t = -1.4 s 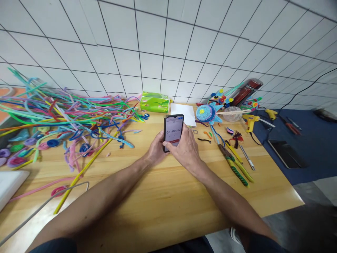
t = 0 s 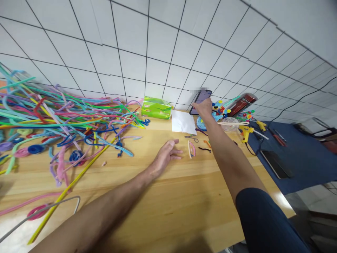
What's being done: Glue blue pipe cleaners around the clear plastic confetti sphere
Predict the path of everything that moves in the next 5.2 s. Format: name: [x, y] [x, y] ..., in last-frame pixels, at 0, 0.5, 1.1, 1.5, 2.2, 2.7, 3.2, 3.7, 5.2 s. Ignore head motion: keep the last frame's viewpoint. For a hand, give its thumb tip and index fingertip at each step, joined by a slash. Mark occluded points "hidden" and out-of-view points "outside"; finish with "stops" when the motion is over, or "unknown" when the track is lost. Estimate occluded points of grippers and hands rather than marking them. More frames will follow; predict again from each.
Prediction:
blue pipe cleaner lantern: [202, 123] [202, 123] [202, 123] [202, 123] [202, 123] [202, 123] [200, 128] [197, 135] [180, 133]
left hand: [174, 142]/[178, 141] [176, 143]/[181, 144] [177, 144]/[181, 145] [178, 144]/[181, 145] [176, 149]/[177, 157] [168, 152]/[165, 155] [170, 156]/[168, 164] [174, 146]/[167, 131] [190, 150]/[178, 131]
right hand: [194, 106]/[205, 99] [192, 107]/[204, 100] [191, 106]/[205, 100] [196, 101]/[210, 93] [209, 163]/[206, 157] [214, 135]/[215, 133] unknown

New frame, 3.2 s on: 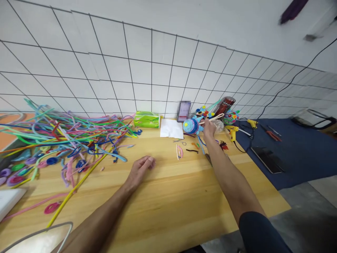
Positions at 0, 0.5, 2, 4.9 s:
blue pipe cleaner lantern: [186, 131] [179, 138] [165, 138] [207, 128]
left hand: [154, 157]/[155, 165] [152, 147]/[150, 136] [164, 148]/[159, 136] [171, 153]/[169, 147]

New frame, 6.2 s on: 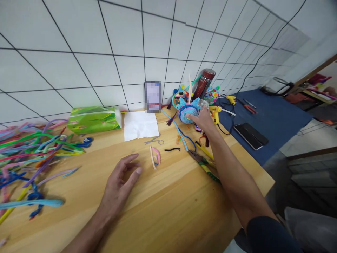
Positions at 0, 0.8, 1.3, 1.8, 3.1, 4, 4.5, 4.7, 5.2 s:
clear plastic confetti hemisphere: [204, 104] [204, 104] [205, 103] [204, 102] [113, 186] [92, 213] [111, 201] [113, 201] [115, 205]
clear plastic confetti hemisphere: [203, 109] [203, 109] [204, 109] [204, 108] [115, 206] [96, 230] [114, 207] [117, 204] [119, 206]
left hand: [139, 167]/[136, 157] [140, 167]/[139, 158] [140, 167]/[139, 159] [141, 167]/[139, 159] [115, 225]/[99, 168] outside/[92, 186] outside/[91, 179] [109, 249]/[104, 178] [127, 236]/[108, 186]
right hand: [187, 115]/[198, 104] [205, 103]/[207, 105] [201, 100]/[204, 103] [199, 101]/[206, 99] [113, 242]/[126, 160] outside/[96, 195] [115, 229]/[117, 184] [117, 239]/[120, 183] [114, 232]/[120, 177]

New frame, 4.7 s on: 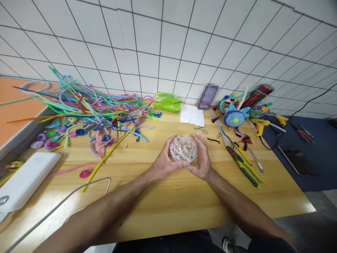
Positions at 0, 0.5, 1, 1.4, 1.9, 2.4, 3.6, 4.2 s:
clear plastic confetti hemisphere: [180, 150] [179, 153] [176, 150] [177, 152] [178, 154] [177, 154] [174, 148] [173, 145]
clear plastic confetti hemisphere: [189, 149] [189, 151] [196, 146] [192, 147] [191, 152] [189, 152] [191, 144] [185, 151]
left hand: [189, 164]/[176, 136] [188, 169]/[180, 140] [184, 166]/[174, 137] [185, 168]/[176, 137] [188, 171]/[180, 140] [188, 171]/[181, 140] [178, 151]/[175, 137] [182, 154]/[171, 134]
right hand: [185, 166]/[192, 139] [190, 159]/[187, 138] [201, 153]/[194, 131] [194, 157]/[191, 134] [187, 167]/[186, 139] [187, 165]/[185, 139] [190, 147]/[189, 133] [180, 155]/[179, 156]

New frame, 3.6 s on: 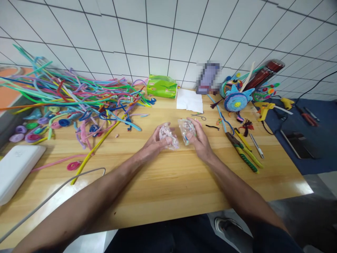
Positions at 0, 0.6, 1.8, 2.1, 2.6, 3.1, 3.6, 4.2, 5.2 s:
clear plastic confetti hemisphere: [168, 136] [167, 133] [172, 136] [183, 132] [182, 132] [182, 131] [182, 132] [178, 131] [183, 130]
clear plastic confetti hemisphere: [187, 131] [178, 139] stops
left hand: [172, 139]/[170, 124] [176, 142]/[165, 122] [166, 135]/[173, 125] [170, 133]/[169, 138] [172, 135]/[173, 142] [170, 131]/[166, 141] [171, 138]/[168, 144] [166, 131]/[162, 140] [175, 137]/[174, 145]
right hand: [186, 134]/[185, 119] [174, 144]/[174, 144] [177, 132]/[177, 124] [189, 120]/[189, 118] [187, 120]/[182, 120] [182, 119]/[179, 120] [182, 120]/[179, 121] [179, 120]/[178, 121] [185, 117]/[181, 117]

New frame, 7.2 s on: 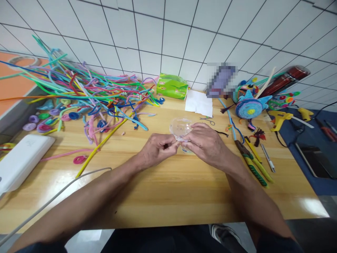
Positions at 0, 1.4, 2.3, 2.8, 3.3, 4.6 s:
clear plastic confetti hemisphere: [182, 129] [184, 124] [178, 129] [172, 123] [180, 128] [178, 130]
clear plastic confetti hemisphere: [187, 147] [187, 147] [187, 147] [189, 140] [196, 126] [192, 128]
left hand: [179, 144]/[166, 152] [183, 137]/[171, 143] [174, 130]/[173, 119] [173, 129]/[169, 116] [184, 146]/[177, 117] [181, 141]/[175, 119]
right hand: [183, 141]/[184, 144] [182, 136]/[182, 141] [182, 137]/[181, 131] [188, 154]/[186, 129] [191, 140]/[198, 107] [187, 142]/[189, 112]

